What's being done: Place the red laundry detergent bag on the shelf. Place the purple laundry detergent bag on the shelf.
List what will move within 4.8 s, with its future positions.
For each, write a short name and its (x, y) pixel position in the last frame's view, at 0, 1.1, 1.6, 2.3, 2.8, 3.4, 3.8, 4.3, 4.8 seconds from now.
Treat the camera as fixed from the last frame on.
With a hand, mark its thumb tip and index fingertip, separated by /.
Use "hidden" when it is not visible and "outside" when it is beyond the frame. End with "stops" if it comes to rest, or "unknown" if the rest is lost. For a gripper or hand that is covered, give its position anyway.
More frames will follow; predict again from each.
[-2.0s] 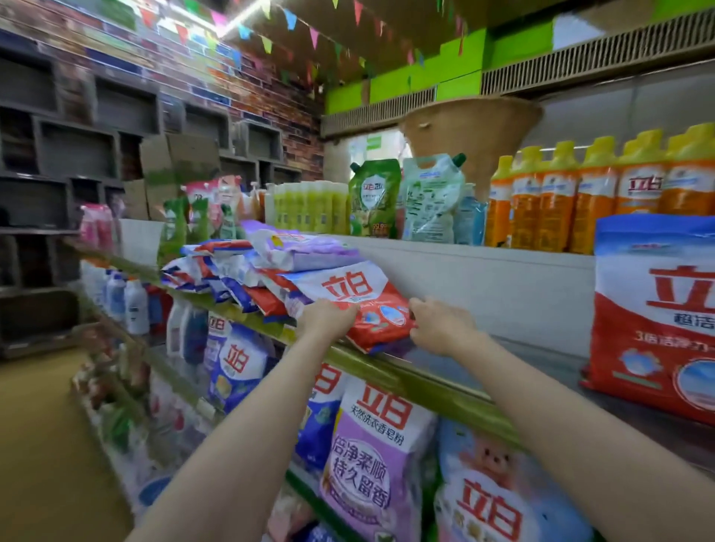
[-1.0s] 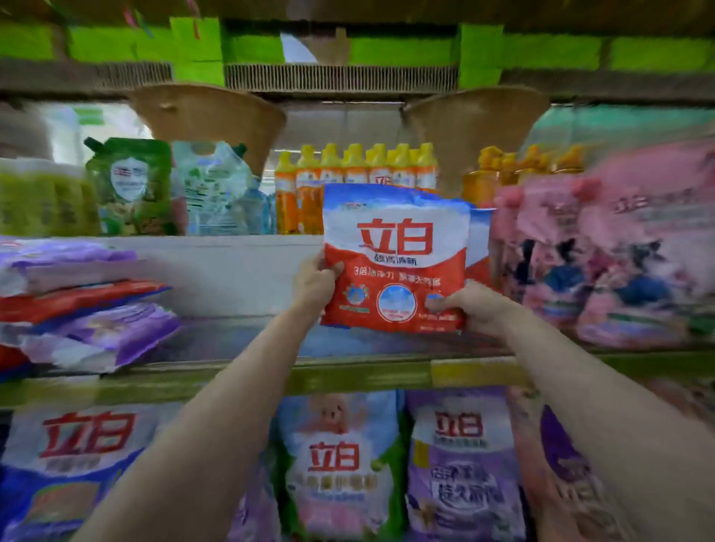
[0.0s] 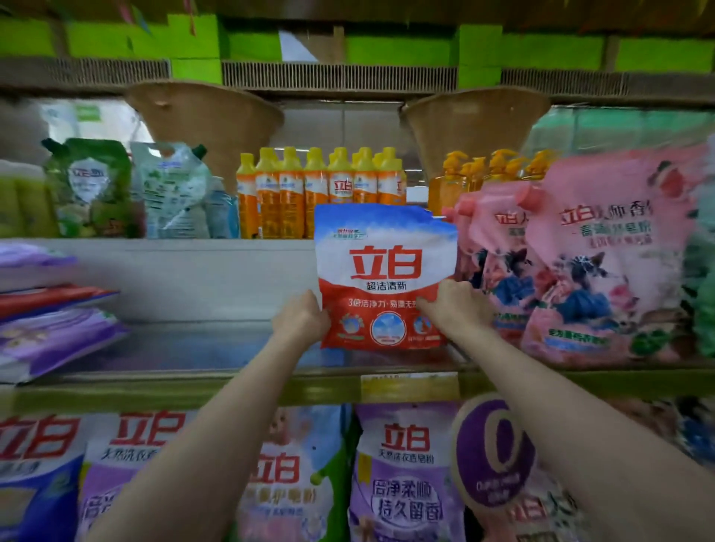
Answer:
red detergent bag: (384, 277) (230, 271) stops
purple detergent bag: (28, 264) outside outside (160, 216) (237, 257) stops
red detergent bag: (47, 302) (47, 302) (47, 302) (47, 302) (47, 302) (47, 302) (26, 304) (17, 303) (92, 287)
left hand: (325, 305)/(309, 304) outside outside (145, 265)/(143, 223) (227, 282)/(220, 283) (113, 284)/(109, 267) outside outside outside
right hand: (416, 295)/(439, 295) (64, 292)/(95, 273) (31, 262)/(71, 268) (202, 263)/(206, 267) (270, 303)/(293, 291) (183, 297)/(193, 303) (84, 280)/(91, 293) (66, 298)/(80, 300) (60, 340)/(91, 325)

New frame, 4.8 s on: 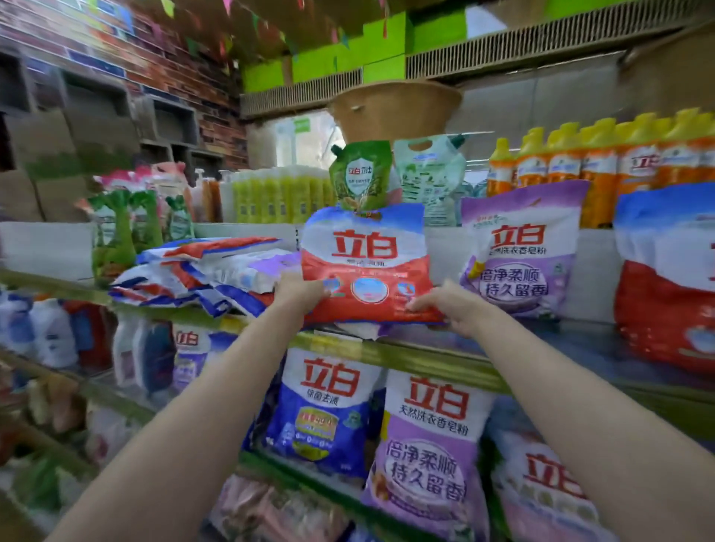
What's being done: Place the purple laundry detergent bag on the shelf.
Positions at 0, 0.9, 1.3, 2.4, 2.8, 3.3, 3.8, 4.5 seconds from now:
red detergent bag: (365, 266) outside outside (683, 286) stops
purple detergent bag: (360, 329) (360, 329) (360, 329) (360, 329) (340, 290) (396, 255) (492, 248) (504, 259)
left hand: (330, 291)/(322, 285) outside/(703, 314) outside/(691, 322) (419, 331)/(392, 314) (354, 298)/(334, 305) (352, 290)/(349, 277) (444, 288)/(452, 271) (451, 283)/(454, 285)
right hand: (399, 310)/(409, 300) outside outside (509, 331)/(507, 303) (443, 299)/(444, 281) (411, 298)/(420, 301) (506, 297)/(515, 275) (529, 302)/(524, 279)

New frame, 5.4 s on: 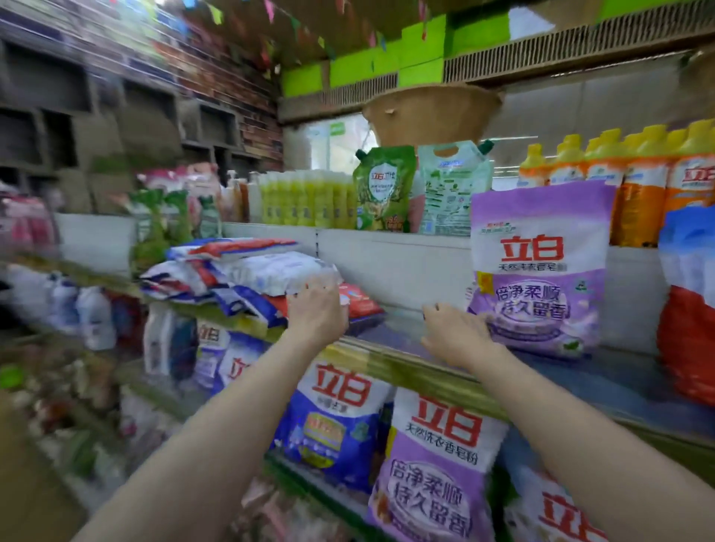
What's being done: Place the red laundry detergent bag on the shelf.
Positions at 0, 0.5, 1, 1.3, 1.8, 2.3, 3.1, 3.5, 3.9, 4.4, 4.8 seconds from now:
red detergent bag: (237, 247) (237, 247) (240, 247) (244, 243) (300, 208) (456, 268) outside (709, 290) (432, 234) (405, 264) (399, 262)
left hand: (342, 303)/(327, 284) (237, 274)/(214, 273) (229, 237)/(229, 244) (236, 241)/(222, 239) (262, 217)/(259, 202) (417, 278)/(419, 262) outside (614, 320)/(615, 295) (404, 269)/(403, 256) (384, 266)/(383, 267) (362, 261)/(361, 257)
right hand: (423, 332)/(427, 313) (328, 294)/(334, 276) (289, 252)/(304, 241) (294, 252)/(310, 246) (330, 233)/(359, 242) (480, 287)/(487, 268) outside outside (456, 280)/(476, 248) (425, 290)/(444, 280) (434, 284)/(448, 281)

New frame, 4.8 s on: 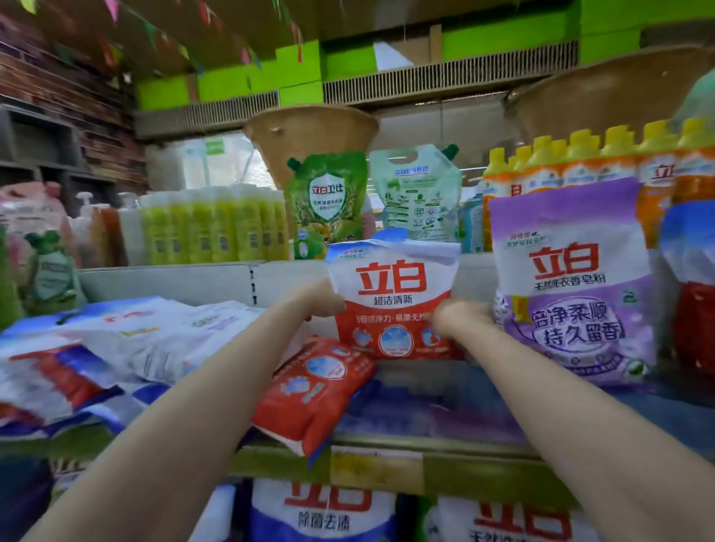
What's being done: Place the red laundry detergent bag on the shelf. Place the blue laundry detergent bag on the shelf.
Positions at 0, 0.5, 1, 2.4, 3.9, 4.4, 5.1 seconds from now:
purple detergent bag: (201, 339) (201, 339) (243, 340) (492, 287) (594, 294) (661, 290) (649, 297)
red detergent bag: (313, 389) (313, 389) (313, 389) (313, 389) (313, 389) (313, 389) (293, 391)
left hand: (341, 302)/(332, 297) (251, 338)/(213, 325) (246, 336)/(214, 360) (480, 321)/(455, 325) (599, 365)/(536, 358) (650, 381)/(558, 339) (260, 410)/(232, 397)
right hand: (434, 317)/(444, 310) (349, 351)/(367, 339) (334, 381)/(340, 378) (528, 349)/(528, 313) (635, 366)/(648, 338) (702, 368)/outside (350, 384)/(353, 338)

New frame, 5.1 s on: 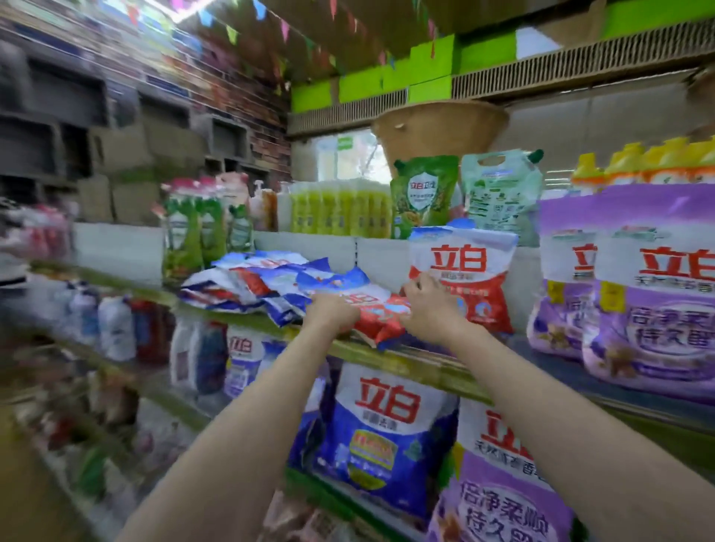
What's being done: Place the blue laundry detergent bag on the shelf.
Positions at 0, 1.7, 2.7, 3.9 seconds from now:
red detergent bag: (366, 306) (450, 274) stops
blue detergent bag: (293, 300) (293, 300) (313, 295) (347, 220)
left hand: (347, 311)/(334, 305) (410, 297)/(404, 299) (317, 300)/(306, 320) (302, 255)/(305, 250)
right hand: (401, 310)/(410, 286) (469, 311)/(498, 308) (351, 308)/(351, 308) (362, 252)/(379, 246)

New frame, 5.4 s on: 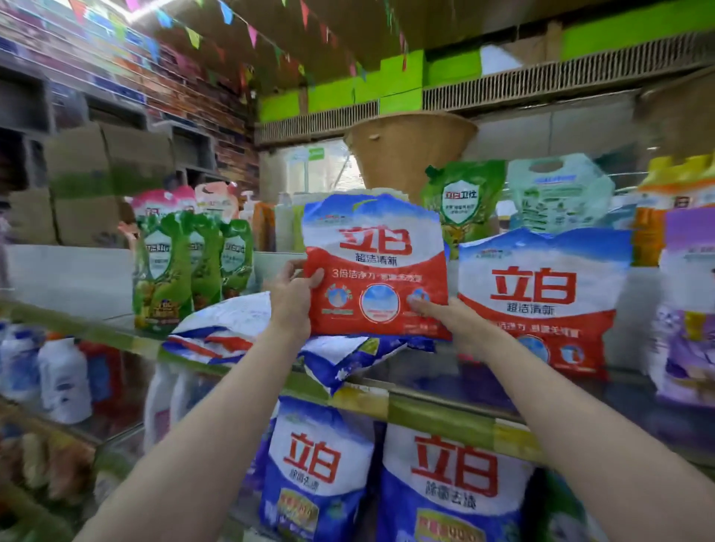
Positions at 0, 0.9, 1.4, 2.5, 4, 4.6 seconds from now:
red detergent bag: (375, 266) (534, 299) (534, 299) (521, 304) stops
blue detergent bag: (229, 322) (229, 322) (229, 322) (271, 317) (372, 262) (360, 262)
left hand: (326, 276)/(319, 268) (490, 355)/(461, 315) (483, 355)/(452, 307) (251, 330)/(263, 317) (328, 311)/(332, 298) (303, 341)/(315, 318)
right hand: (404, 305)/(402, 296) (568, 351)/(603, 341) (570, 354)/(603, 356) (324, 312)/(317, 309) (383, 289)/(405, 293) (381, 300)/(389, 290)

